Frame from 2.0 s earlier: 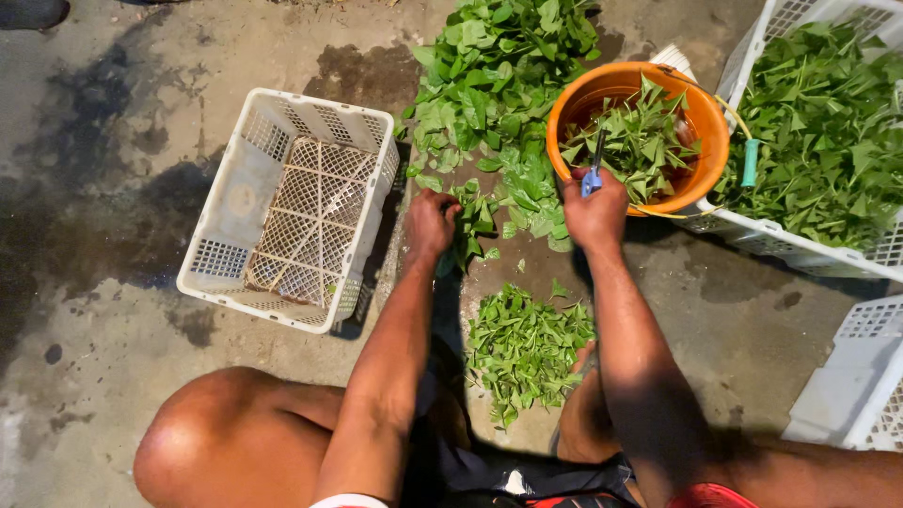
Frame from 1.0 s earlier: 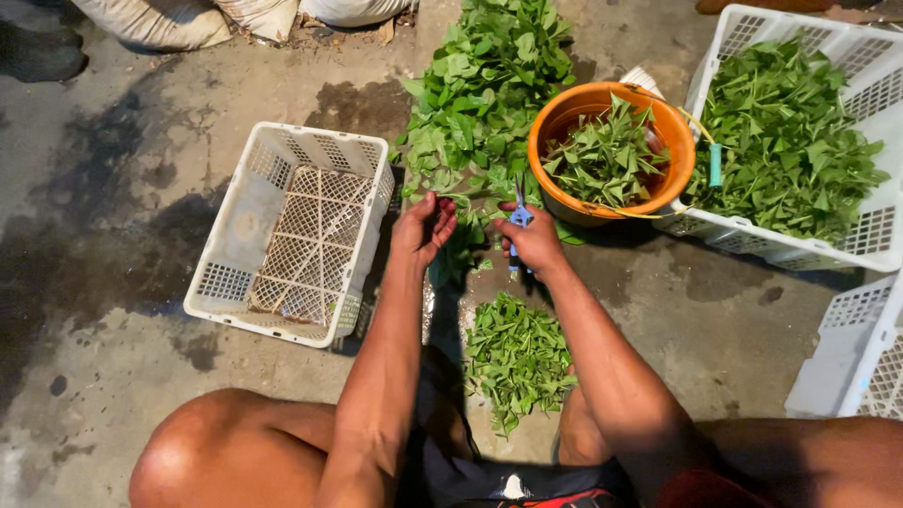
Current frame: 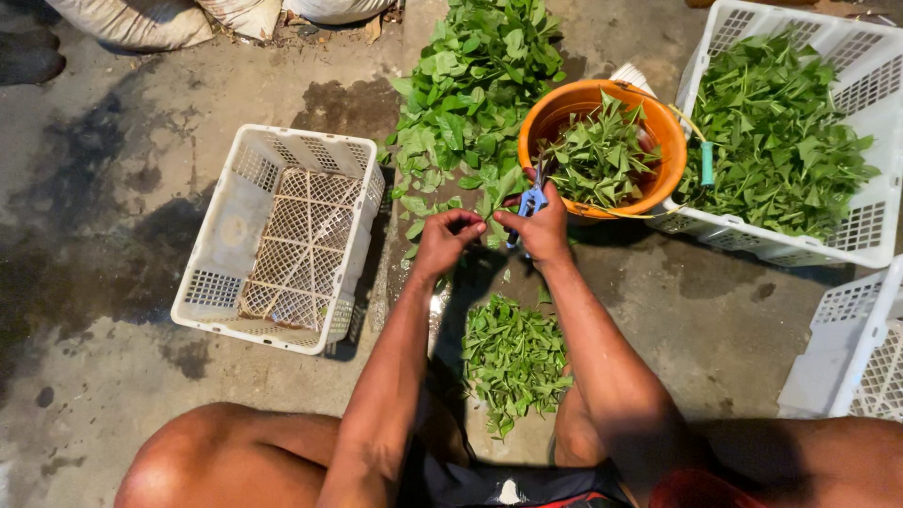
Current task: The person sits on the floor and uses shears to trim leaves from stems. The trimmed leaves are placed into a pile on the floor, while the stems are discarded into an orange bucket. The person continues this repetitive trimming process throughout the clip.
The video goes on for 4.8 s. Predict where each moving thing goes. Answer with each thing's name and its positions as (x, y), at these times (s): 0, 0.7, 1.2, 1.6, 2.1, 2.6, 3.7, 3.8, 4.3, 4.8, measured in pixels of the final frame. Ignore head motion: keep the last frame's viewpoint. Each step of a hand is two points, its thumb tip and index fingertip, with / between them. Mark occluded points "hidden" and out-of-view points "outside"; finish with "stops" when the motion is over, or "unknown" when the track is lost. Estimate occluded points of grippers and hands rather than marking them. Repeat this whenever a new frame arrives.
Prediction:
blue-handled pruning shears: (532, 200) (537, 200) (520, 205) (505, 213) (494, 224) (496, 226) (501, 221) (501, 219) (512, 209) (503, 221)
leafy green sprig: (492, 209) (495, 209) (455, 176) (464, 181) (468, 184) (467, 183) (476, 191) (477, 190) (482, 196) (476, 199)
left hand: (481, 228)/(480, 224) (486, 231)/(485, 225) (459, 208)/(460, 203) (453, 208)/(455, 202) (458, 210)/(456, 202) (457, 209)/(456, 203) (464, 216)/(462, 207) (464, 216)/(463, 207) (461, 215)/(460, 207) (456, 216)/(455, 208)
right hand: (497, 216)/(523, 173) (514, 209)/(519, 178) (494, 228)/(497, 196) (492, 231)/(494, 210) (483, 241)/(482, 220) (484, 246)/(482, 230) (489, 239)/(487, 217) (489, 235)/(494, 218) (500, 222)/(506, 215) (493, 247)/(504, 219)

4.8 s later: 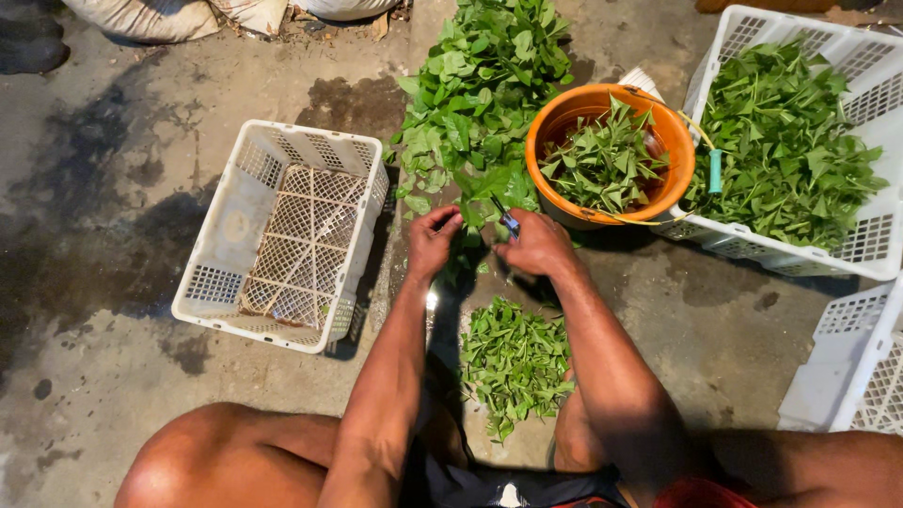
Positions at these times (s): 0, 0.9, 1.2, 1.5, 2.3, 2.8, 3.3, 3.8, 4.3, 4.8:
blue-handled pruning shears: (508, 223) (517, 223) (528, 221) (518, 229) (495, 243) (503, 234) (507, 237) (505, 237) (528, 222) (638, 181)
leafy green sprig: (481, 200) (486, 225) (483, 219) (487, 231) (466, 221) (477, 219) (476, 218) (482, 225) (491, 235) (609, 152)
left hand: (461, 217)/(460, 208) (461, 229)/(461, 222) (457, 234)/(459, 224) (465, 244)/(470, 239) (453, 214)/(450, 211) (464, 220)/(464, 214) (462, 220)/(464, 216) (469, 227)/(471, 221) (478, 235)/(482, 235) (436, 228)/(432, 225)
right hand: (497, 249)/(509, 222) (520, 253)/(516, 214) (532, 249)/(527, 220) (529, 258)/(514, 225) (481, 263)/(491, 257) (498, 253)/(503, 247) (502, 261)/(502, 242) (502, 264)/(503, 243) (499, 234)/(502, 228) (606, 168)/(609, 171)

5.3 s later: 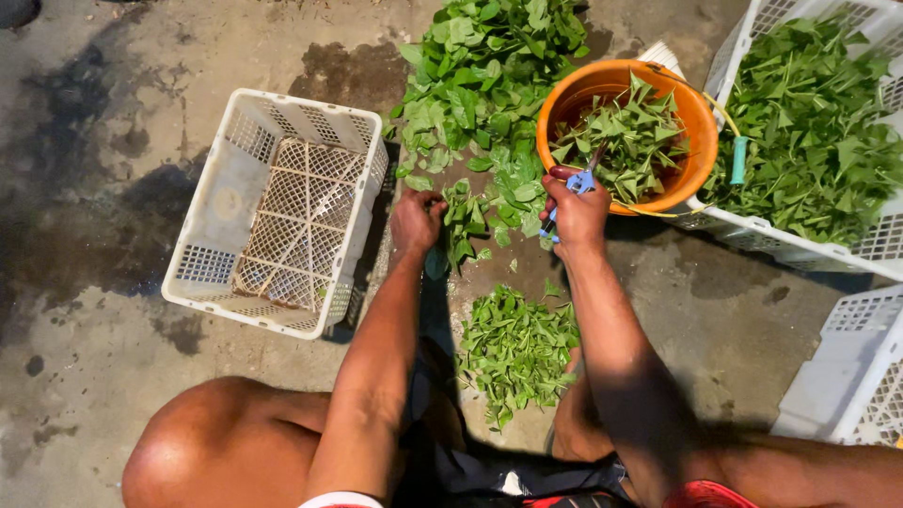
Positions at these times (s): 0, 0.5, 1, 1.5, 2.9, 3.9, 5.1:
blue-handled pruning shears: (581, 181) (572, 183) (548, 199) (538, 201) (510, 216) (511, 214) (517, 210)
leafy green sprig: (454, 209) (432, 212) (468, 162) (515, 184) (491, 177) (489, 168) (495, 176)
left hand: (445, 206)/(438, 199) (410, 194)/(405, 195) (433, 173)/(434, 170) (493, 215)/(493, 208) (468, 202)/(460, 194) (465, 192)/(458, 189) (468, 200)/(466, 191)
right hand: (545, 178)/(552, 171) (541, 182)/(543, 179) (521, 202)/(522, 200) (509, 207)/(508, 199) (505, 238)/(520, 224) (499, 234)/(505, 225) (502, 227)/(502, 225)

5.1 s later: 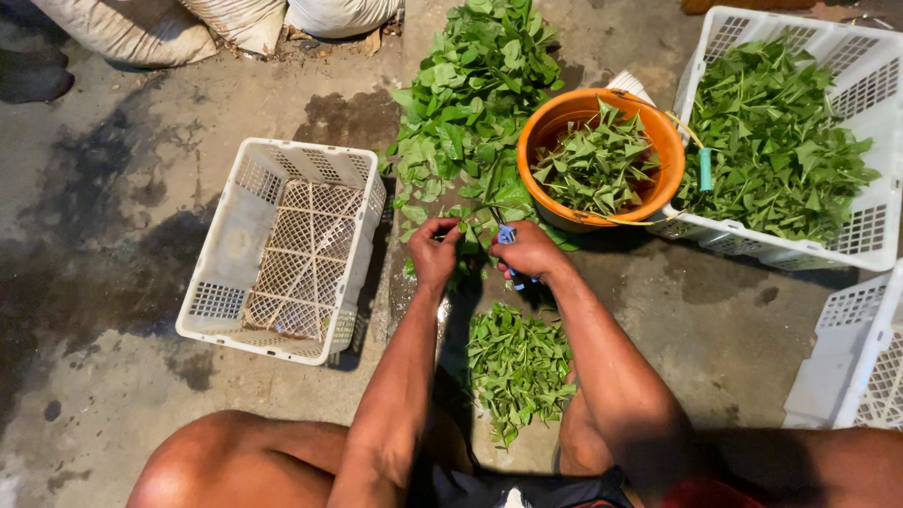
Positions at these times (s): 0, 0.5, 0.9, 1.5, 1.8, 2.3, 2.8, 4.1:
blue-handled pruning shears: (505, 234) (507, 233) (510, 228) (516, 225) (525, 226) (520, 230) (529, 235) (631, 178)
leafy green sprig: (483, 205) (485, 213) (486, 217) (486, 219) (484, 227) (489, 236) (492, 237) (601, 162)
left hand: (459, 228)/(457, 219) (462, 230)/(460, 222) (462, 231)/(459, 223) (460, 233)/(455, 225) (459, 236)/(454, 229) (467, 251)/(468, 242) (462, 250)/(465, 241) (430, 232)/(427, 224)
right hand: (492, 250)/(492, 248) (496, 249)/(506, 243) (503, 246)/(511, 241) (515, 250)/(520, 226) (527, 253)/(526, 231) (528, 256)/(523, 237) (527, 268)/(519, 233) (603, 170)/(607, 175)

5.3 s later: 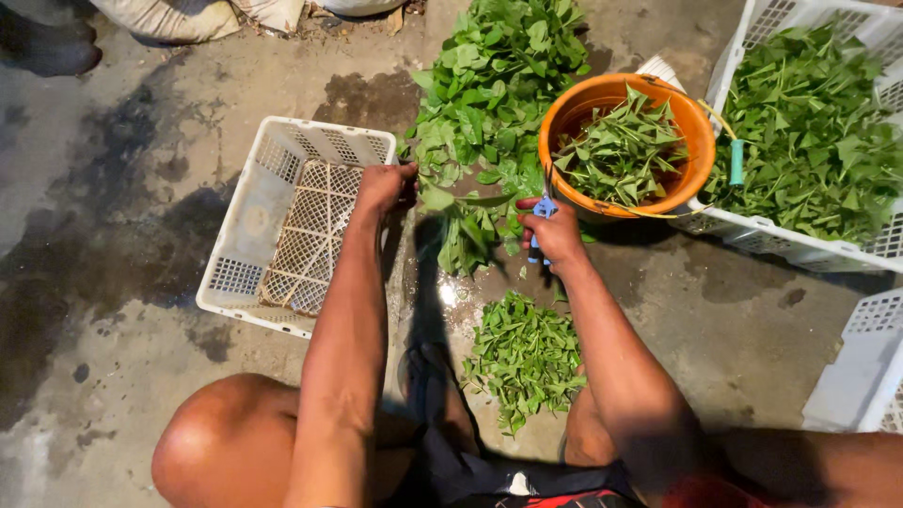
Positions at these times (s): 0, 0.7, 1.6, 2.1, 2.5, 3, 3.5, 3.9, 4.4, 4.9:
blue-handled pruning shears: (545, 207) (528, 213) (533, 212) (525, 221) (522, 225) (535, 220) (528, 239) (505, 235) (525, 223) (526, 221)
leafy green sprig: (450, 206) (482, 253) (478, 255) (489, 212) (498, 216) (506, 228) (484, 183) (486, 182) (508, 194) (501, 196)
left hand: (415, 165)/(416, 175) (470, 205)/(473, 211) (486, 224)/(484, 227) (486, 210)/(481, 207) (502, 204)/(497, 197) (498, 197)/(494, 198) (443, 191)/(449, 192) (440, 194)/(445, 189) (460, 197)/(466, 194) (457, 202)/(462, 206)
right hand: (518, 218)/(518, 207) (502, 219)/(503, 221) (506, 218)/(507, 219) (514, 235)/(518, 222) (515, 242)/(520, 231) (526, 238)/(536, 228) (514, 250)/(513, 245) (490, 253)/(492, 243) (508, 240)/(512, 234) (521, 246)/(524, 219)

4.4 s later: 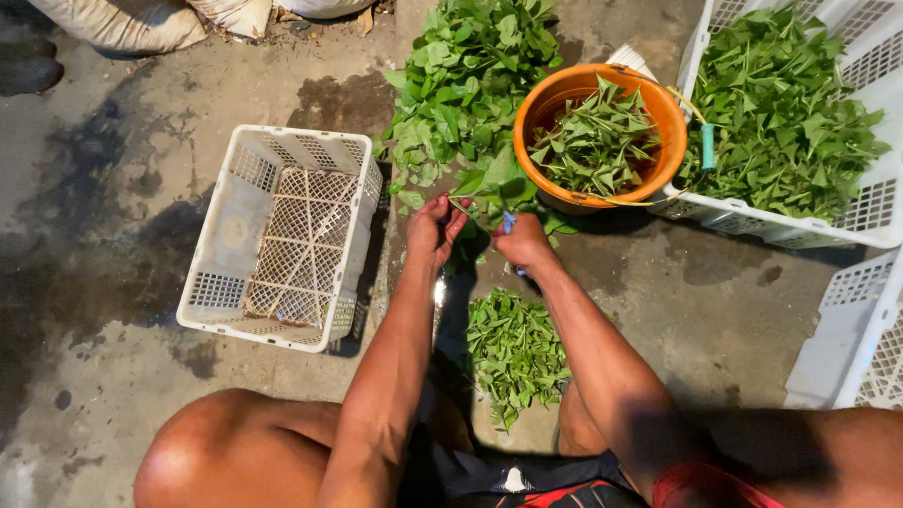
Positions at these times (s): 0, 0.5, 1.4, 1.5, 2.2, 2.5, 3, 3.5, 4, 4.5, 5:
blue-handled pruning shears: (508, 222) (508, 220) (506, 230) (505, 232) (506, 235) (507, 238) (519, 226) (653, 164) (593, 173) (526, 208) (500, 231)
leafy green sprig: (490, 193) (483, 196) (477, 212) (477, 213) (482, 221) (482, 227) (482, 237) (622, 145) hidden hidden hidden
leafy green sprig: hidden hidden hidden hidden hidden hidden hidden (435, 225) (431, 221) (423, 200) (428, 166)
left hand: (442, 199)/(447, 196) (440, 204)/(445, 208) (445, 212)/(449, 216) (446, 212)/(450, 216) (459, 218)/(459, 228) (461, 223)/(461, 233) (445, 225)/(452, 238) (419, 215)/(412, 203) (413, 202)/(411, 207) (384, 190)/(394, 191) (411, 187)/(418, 193)
right hand: (492, 239)/(496, 233) (505, 245)/(506, 218) (510, 254)/(507, 227) (509, 254)/(505, 227) (511, 259)/(509, 231) (515, 253)/(513, 236) (498, 231)/(500, 234) (624, 149)/(629, 150) (564, 167)/(567, 162) (502, 213)/(504, 211) (484, 244)/(486, 234)

